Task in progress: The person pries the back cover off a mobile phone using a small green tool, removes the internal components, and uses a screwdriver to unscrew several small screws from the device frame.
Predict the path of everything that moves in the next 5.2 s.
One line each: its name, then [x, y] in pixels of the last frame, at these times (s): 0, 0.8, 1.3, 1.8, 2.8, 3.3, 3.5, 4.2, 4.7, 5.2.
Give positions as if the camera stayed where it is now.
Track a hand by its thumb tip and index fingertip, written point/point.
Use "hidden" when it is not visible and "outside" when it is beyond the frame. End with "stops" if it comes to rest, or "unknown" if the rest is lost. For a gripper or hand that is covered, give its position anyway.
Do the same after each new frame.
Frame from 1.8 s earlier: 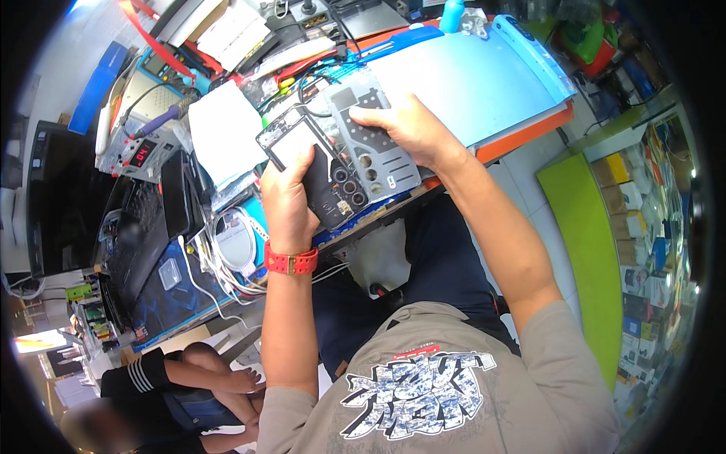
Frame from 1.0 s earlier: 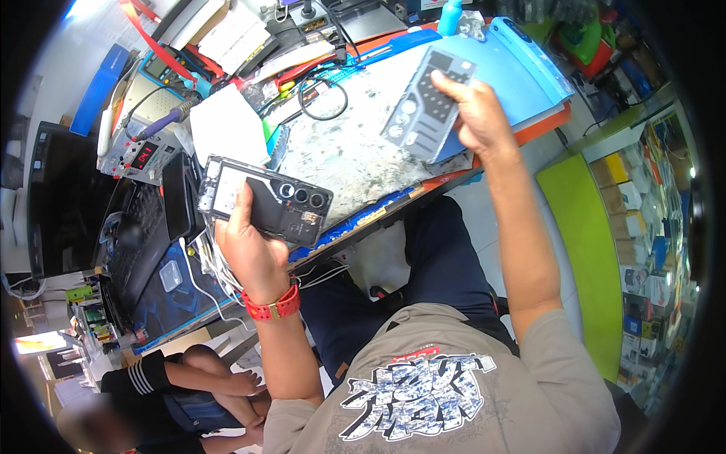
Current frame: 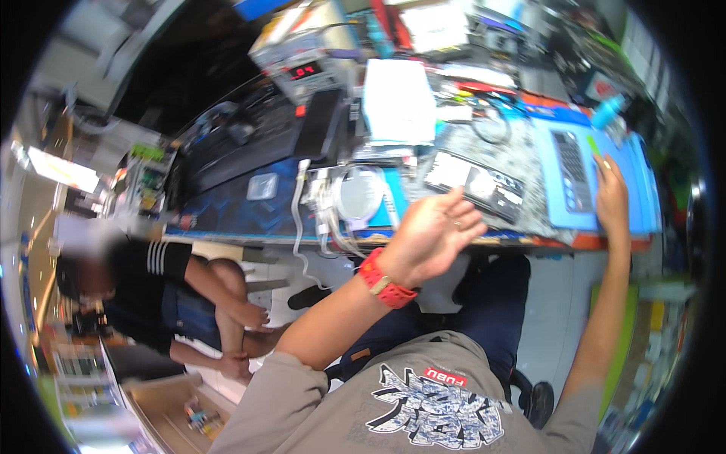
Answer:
green rotary tool with thin metal shaft: [149, 153] [149, 153] hidden hidden [474, 283] [490, 298] [489, 303] [490, 291] [495, 290] [500, 293]
left hand: [455, 183]/[471, 196] [139, 149]/[131, 139] [127, 139]/[124, 134] unknown
right hand: [600, 170]/[597, 156] [596, 300]/[602, 284] [555, 310]/[564, 296] [515, 312]/[521, 300] [496, 299]/[492, 274] [507, 308]/[506, 288] [506, 313]/[504, 294] [514, 299]/[507, 278] [508, 303]/[510, 272] [512, 304]/[512, 274]

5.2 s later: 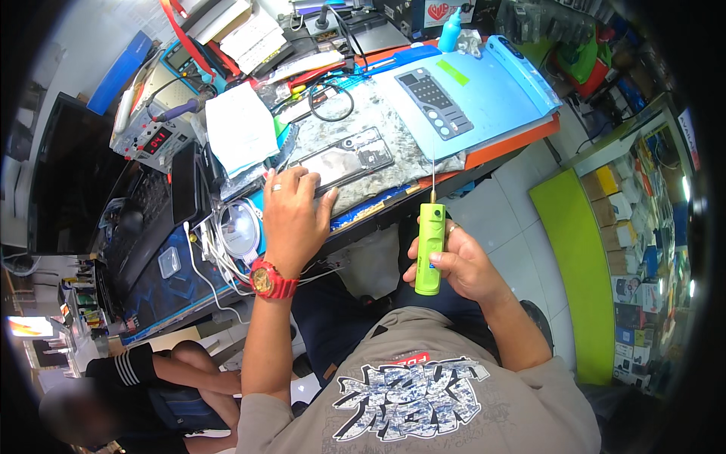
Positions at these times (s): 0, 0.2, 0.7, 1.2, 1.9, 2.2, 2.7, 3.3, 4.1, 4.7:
green rotary tool with thin metal shaft: [430, 249] [430, 246] [429, 240] [428, 242] [422, 246] [390, 269] [388, 273] [389, 271] [393, 268] [402, 259]
left hand: [330, 193]/[314, 179] [321, 195]/[300, 173] [330, 189]/[308, 169] [335, 191]/[322, 179] [337, 193]/[329, 182] [340, 197]/[328, 185] [335, 202]/[326, 190] [336, 199]/[324, 189] [342, 194]/[323, 190] [335, 195]/[327, 178]
right hand: [432, 254]/[420, 227] [432, 252]/[419, 225] [437, 242]/[419, 218] [437, 227]/[414, 218] [410, 230]/[407, 230] [376, 243]/[378, 258] [378, 240]/[372, 261] [382, 238]/[376, 261] [387, 234]/[380, 256] [390, 233]/[387, 245]

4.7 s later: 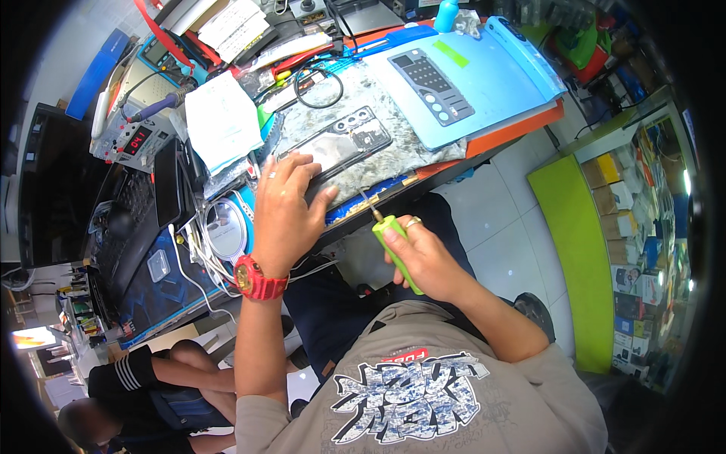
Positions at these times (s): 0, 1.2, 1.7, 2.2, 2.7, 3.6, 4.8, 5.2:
black smartphone with exposed internals: [340, 145] [339, 143] [341, 149] [341, 152] [341, 151] [330, 156] stops
left hand: [325, 189]/[316, 171] [330, 186]/[312, 177] [328, 194]/[320, 183] [332, 194]/[320, 186] [341, 188]/[321, 182] [345, 192]/[334, 181] [348, 187]/[330, 184] [346, 186]/[330, 185]
right hand: [386, 229]/[384, 239] [385, 219]/[380, 241] [375, 241]/[378, 255] [381, 238]/[379, 253] [393, 228]/[387, 245] [385, 237]/[382, 247] [390, 231]/[385, 246] [387, 231]/[377, 246]

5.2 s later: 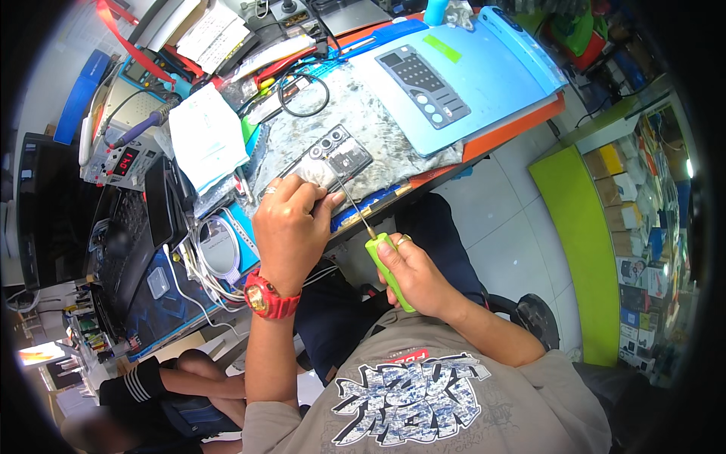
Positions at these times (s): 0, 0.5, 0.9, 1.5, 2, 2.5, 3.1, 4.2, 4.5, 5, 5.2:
green rotary tool with thin metal shaft: [391, 272] [390, 271] [396, 266] [400, 263] [412, 260] [430, 265] [409, 274] [406, 275] [410, 274] stops
left hand: [337, 197]/[320, 197] [336, 196]/[320, 197] [348, 193]/[320, 200] [350, 190]/[323, 188] [342, 191]/[325, 187] [334, 200]/[311, 163] [355, 194]/[352, 176] [365, 184]/[360, 186] stops
right hand: [381, 242]/[373, 255] [382, 241]/[377, 257] [389, 235]/[383, 252] [396, 227]/[388, 247] [411, 214]/[387, 241] [424, 223]/[413, 244] [402, 233]/[393, 255] [405, 230]/[392, 256] unknown

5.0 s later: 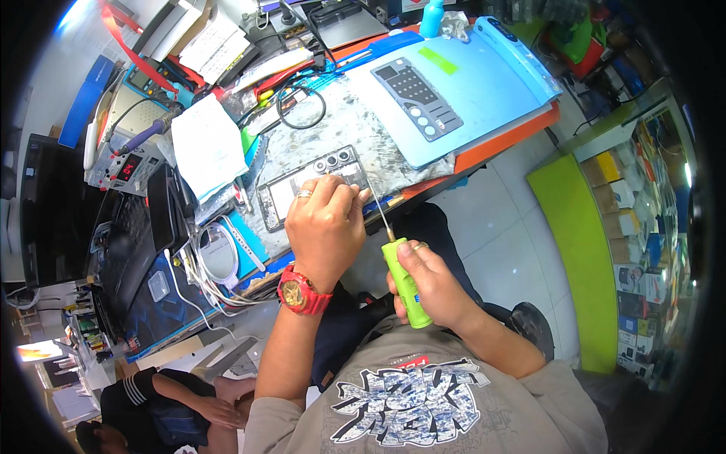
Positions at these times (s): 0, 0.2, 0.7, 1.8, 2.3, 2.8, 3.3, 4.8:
green rotary tool with thin metal shaft: [407, 283] [404, 279] [402, 282] [404, 285] [404, 283] [402, 278] [405, 271] [399, 261]
right hand: [403, 240]/[396, 262] [399, 237]/[391, 260] [399, 238]/[387, 262] [401, 241]/[384, 263] [403, 238]/[384, 262] [399, 232]/[390, 260] [401, 228]/[392, 254] [394, 217]/[387, 243]

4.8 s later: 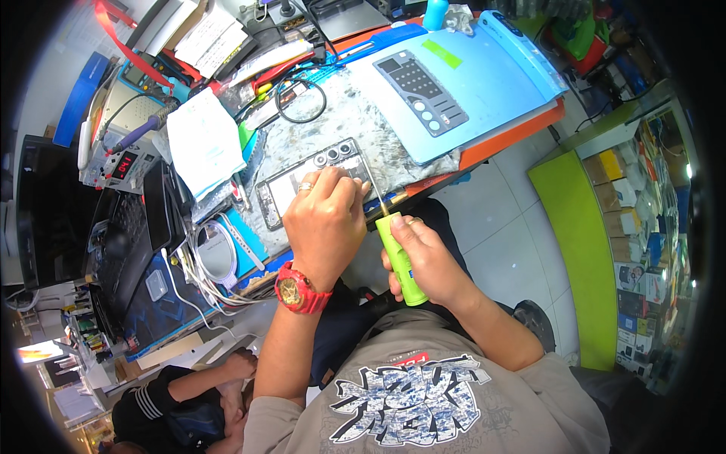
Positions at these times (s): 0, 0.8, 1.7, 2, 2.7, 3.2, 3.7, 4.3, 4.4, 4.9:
green rotary tool with thin metal shaft: [402, 259] [399, 253] [403, 284] [387, 315] [447, 300] [443, 302] [451, 303] [449, 300] stops
left hand: [361, 186]/[355, 193] [361, 184]/[354, 193] [363, 213]/[361, 196] [340, 238]/[360, 240] [311, 297]/[316, 267] [372, 295]/[358, 281] [319, 196]/[297, 153] [291, 192]/[302, 151] [277, 198]/[323, 152] [295, 203]/[322, 151]
right hand: [396, 214]/[389, 240] [394, 203]/[384, 234] [397, 257]/[386, 261] [380, 295]/[370, 291] [448, 286]/[435, 276] [444, 287]/[431, 276] [447, 291]/[438, 279] [440, 290]/[434, 274] unknown

